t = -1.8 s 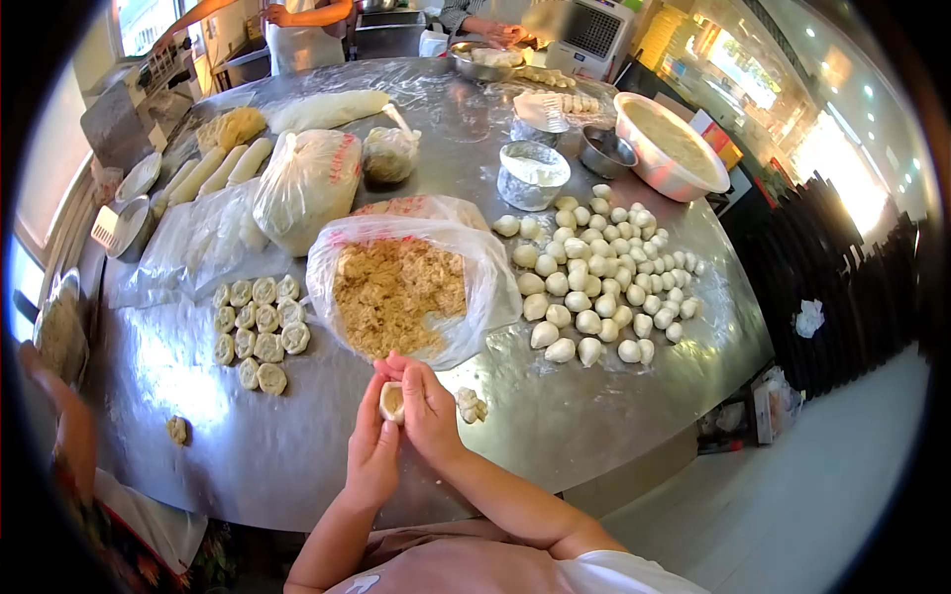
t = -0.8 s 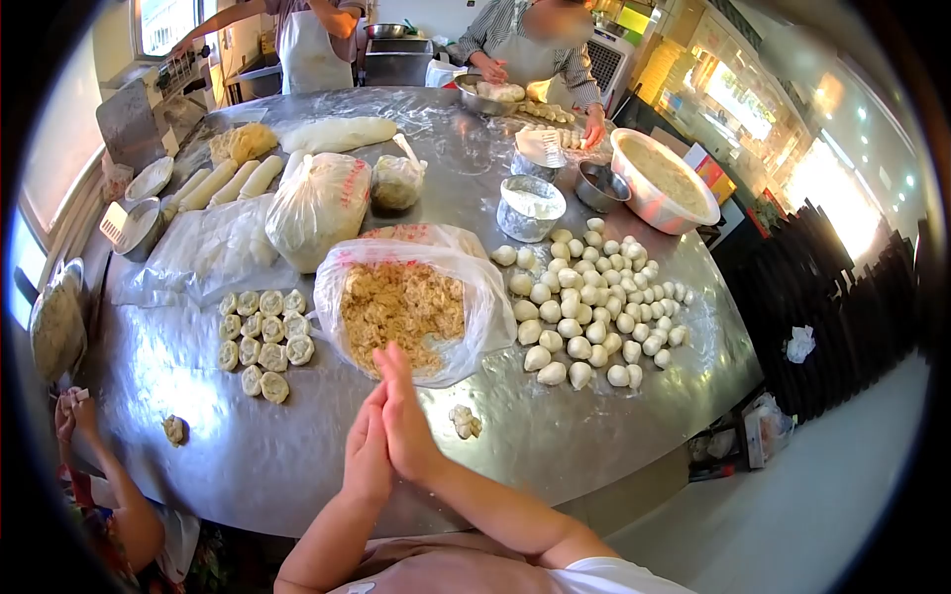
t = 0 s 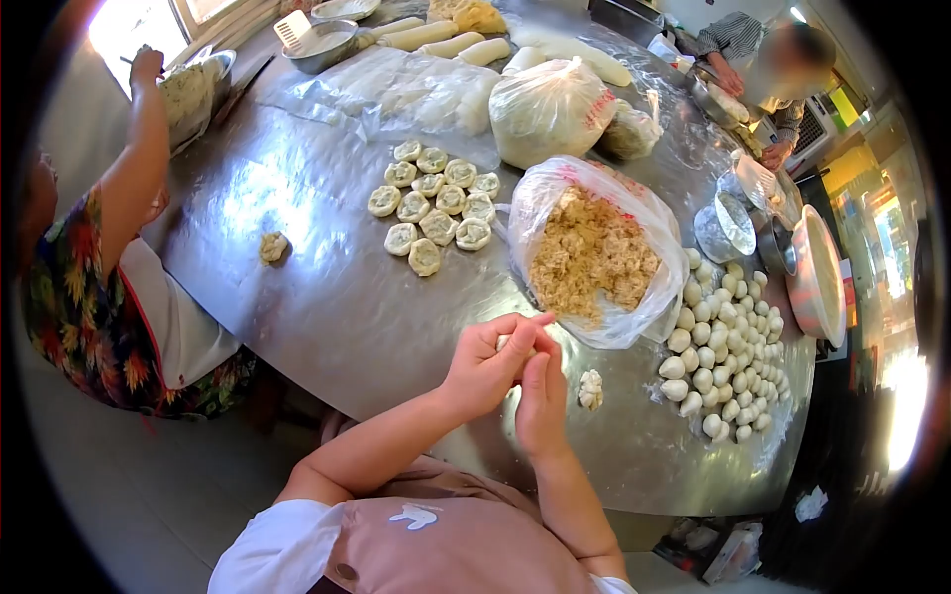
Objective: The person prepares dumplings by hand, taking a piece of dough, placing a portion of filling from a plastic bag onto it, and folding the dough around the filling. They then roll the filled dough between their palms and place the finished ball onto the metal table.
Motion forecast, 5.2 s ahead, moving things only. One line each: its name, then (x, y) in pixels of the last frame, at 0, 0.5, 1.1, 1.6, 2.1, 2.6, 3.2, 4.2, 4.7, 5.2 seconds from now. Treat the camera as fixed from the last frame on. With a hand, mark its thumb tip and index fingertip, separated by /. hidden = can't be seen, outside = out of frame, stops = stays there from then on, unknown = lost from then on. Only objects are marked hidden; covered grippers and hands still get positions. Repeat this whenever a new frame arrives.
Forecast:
dumpling dough piece: hidden (537, 356) (555, 372) hidden hidden hidden hidden hidden hidden hidden
dumpling dough piece: (400, 238) (400, 238) (400, 238) (400, 238) (402, 242) (438, 305) (523, 339) (517, 323) (499, 346) (506, 369)
left hand: (528, 328)/(551, 332) (518, 304)/(555, 324) (556, 333)/(569, 347) (419, 264)/(396, 250) (415, 242)/(389, 236) (445, 294)/(449, 278) (526, 323)/(538, 319) (524, 320)/(537, 305) (506, 319)/(523, 317) (516, 344)/(536, 338)
right hand: (554, 357)/(524, 338) (585, 350)/(527, 345) (577, 357)/(543, 354) (776, 349)/(758, 329) (577, 307)/(585, 288) (612, 299)/(616, 286) (609, 311)/(608, 299) (531, 340)/(532, 328) (472, 381)/(513, 306) (538, 347)/(523, 318)

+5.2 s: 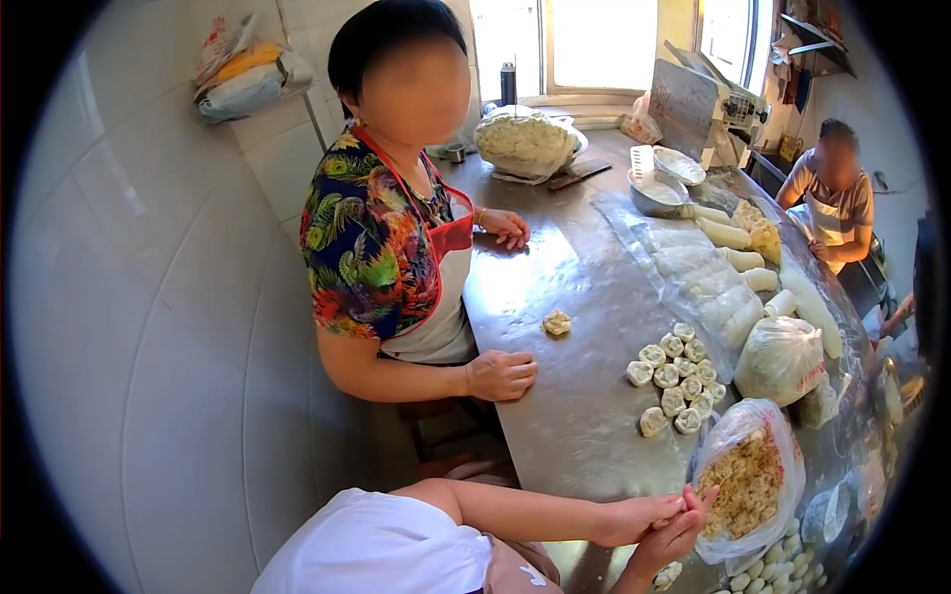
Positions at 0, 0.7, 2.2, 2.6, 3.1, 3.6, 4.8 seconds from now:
dumpling dough piece: (664, 517) hidden (661, 501) (654, 512) (647, 508) (652, 530) (679, 526)
left hand: (683, 505)/(695, 509) (683, 524)/(699, 514) (685, 503)/(684, 516) (680, 521)/(684, 519) (662, 522)/(666, 523) (643, 541)/(653, 533) (679, 482)/(685, 518)
right hand: (695, 513)/(694, 494) (715, 522)/(698, 493) (676, 521)/(658, 505) (675, 526)/(638, 511) (660, 518)/(635, 522) (648, 534)/(657, 528) (660, 534)/(689, 526)

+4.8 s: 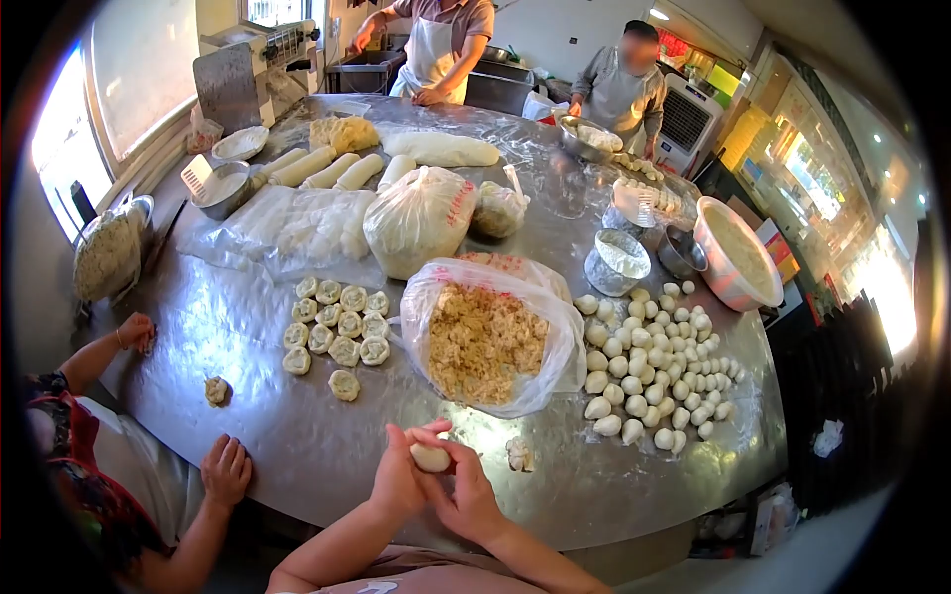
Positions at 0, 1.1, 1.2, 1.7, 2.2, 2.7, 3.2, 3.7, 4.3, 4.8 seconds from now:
dumpling dough piece: (297, 361) (297, 361) (297, 361) (306, 367) (349, 419) (429, 422) (425, 430) (431, 426) (405, 426) (395, 434)
left hand: (387, 426)/(433, 441) (337, 415)/(327, 401) (317, 403)/(294, 392) (309, 364)/(295, 362) (347, 413)/(352, 404) (426, 413)/(439, 406) (425, 419)/(433, 415) (427, 414)/(437, 407) (399, 418)/(410, 409) (388, 427)/(398, 417)
right hand: (426, 475)/(443, 445) (659, 371)/(640, 360) (600, 395)/(593, 385) (490, 399)/(504, 378) (484, 390)/(491, 385) (434, 433)/(434, 419) (468, 410)/(471, 392) (464, 401)/(465, 395) (463, 470)/(472, 432) (431, 436)/(431, 434)

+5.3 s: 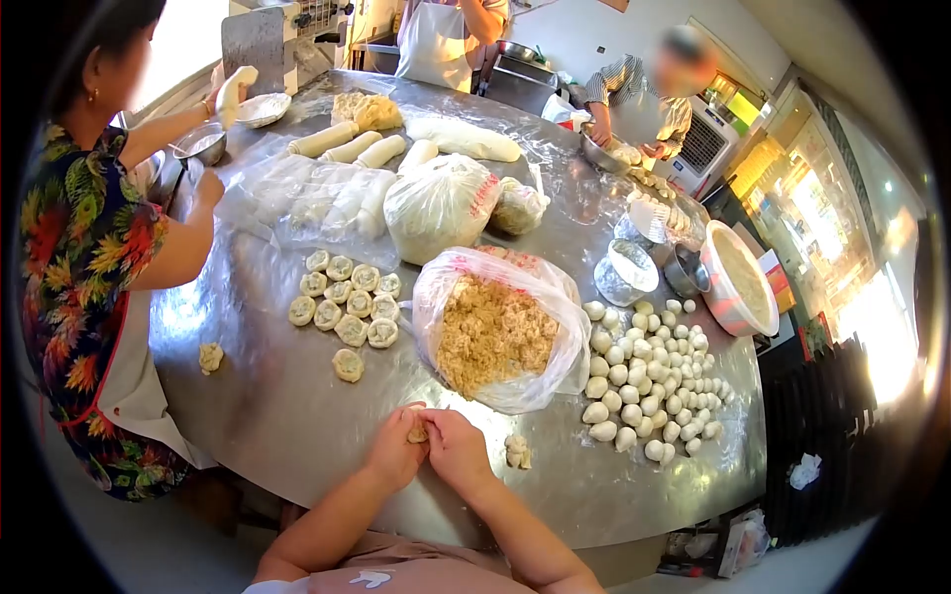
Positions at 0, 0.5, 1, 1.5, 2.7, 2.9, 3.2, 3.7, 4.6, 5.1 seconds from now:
dumpling dough piece: (418, 431) (432, 429) (431, 449) (429, 431) hidden hidden hidden hidden hidden (440, 464)
left hand: (410, 411)/(422, 404) (423, 417)/(442, 415) (444, 436)/(455, 421) (440, 431)/(452, 415) (467, 510)/(464, 440) (468, 515)/(467, 451) (475, 505)/(481, 451) (455, 478)/(456, 467) (441, 435)/(440, 475) (453, 449)/(474, 439)
right hand: (429, 423)/(425, 413) (430, 453)/(451, 407) (427, 451)/(430, 425) (443, 420)/(438, 408) (440, 442)/(450, 397) (466, 415)/(471, 385) (476, 409)/(467, 391) (448, 475)/(454, 465) (530, 458)/(540, 440) (469, 454)/(443, 446)

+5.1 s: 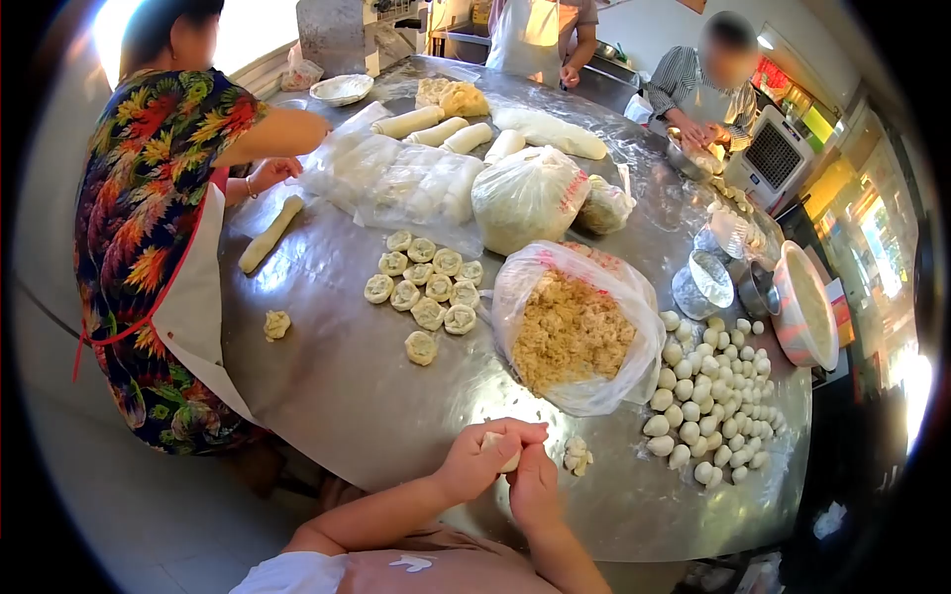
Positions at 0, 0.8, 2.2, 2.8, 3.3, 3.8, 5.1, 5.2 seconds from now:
dumpling dough piece: (501, 451) (691, 405) hidden hidden hidden hidden hidden hidden
dumpling dough piece: (421, 347) (421, 347) (463, 402) (497, 426) (499, 392) (502, 381) (497, 444) (504, 439)
left hand: (518, 438)/(540, 430) (435, 365)/(402, 334) (464, 389)/(475, 386) (502, 407)/(513, 407) (501, 376)/(514, 379) (509, 377)/(520, 370) (507, 429)/(525, 416) (509, 432)/(527, 422)
right hand: (532, 445)/(506, 435) (717, 425)/(689, 402) (552, 387)/(561, 371) (555, 385)/(563, 373) (560, 369)/(563, 360) (514, 390)/(513, 367) (503, 434)/(501, 410) (503, 427)/(501, 411)

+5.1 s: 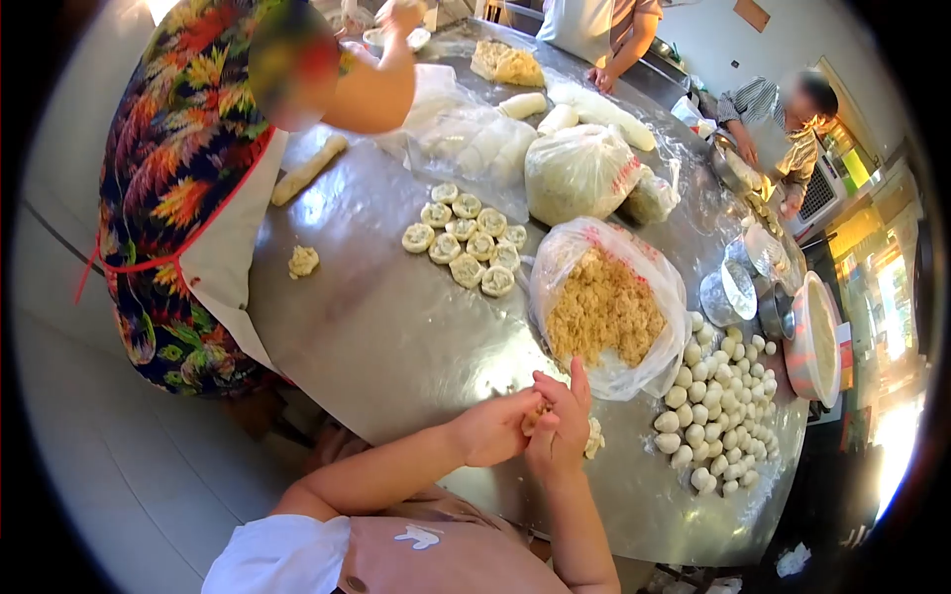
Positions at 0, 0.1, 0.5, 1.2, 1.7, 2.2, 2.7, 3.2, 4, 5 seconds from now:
dumpling dough piece: (532, 420) (539, 416) (566, 399) hidden hidden (524, 402) (511, 406) (538, 420) hidden (673, 415)
left hand: (541, 406)/(560, 395) (543, 409)/(561, 401) (560, 402)/(575, 377) (565, 385)/(567, 356) (572, 382)/(580, 397) (531, 362)/(560, 374) (544, 400)/(550, 409) (546, 390)/(560, 408) (534, 394)/(551, 382) (487, 335)/(487, 324)
right hand: (546, 412)/(541, 385) (545, 404)/(541, 387) (601, 383)/(580, 365) (566, 401)/(568, 372) (638, 418)/(620, 356) (558, 402)/(521, 392) (542, 414)/(501, 420) (540, 425)/(542, 399) (539, 407)/(523, 391) (693, 419)/(664, 423)

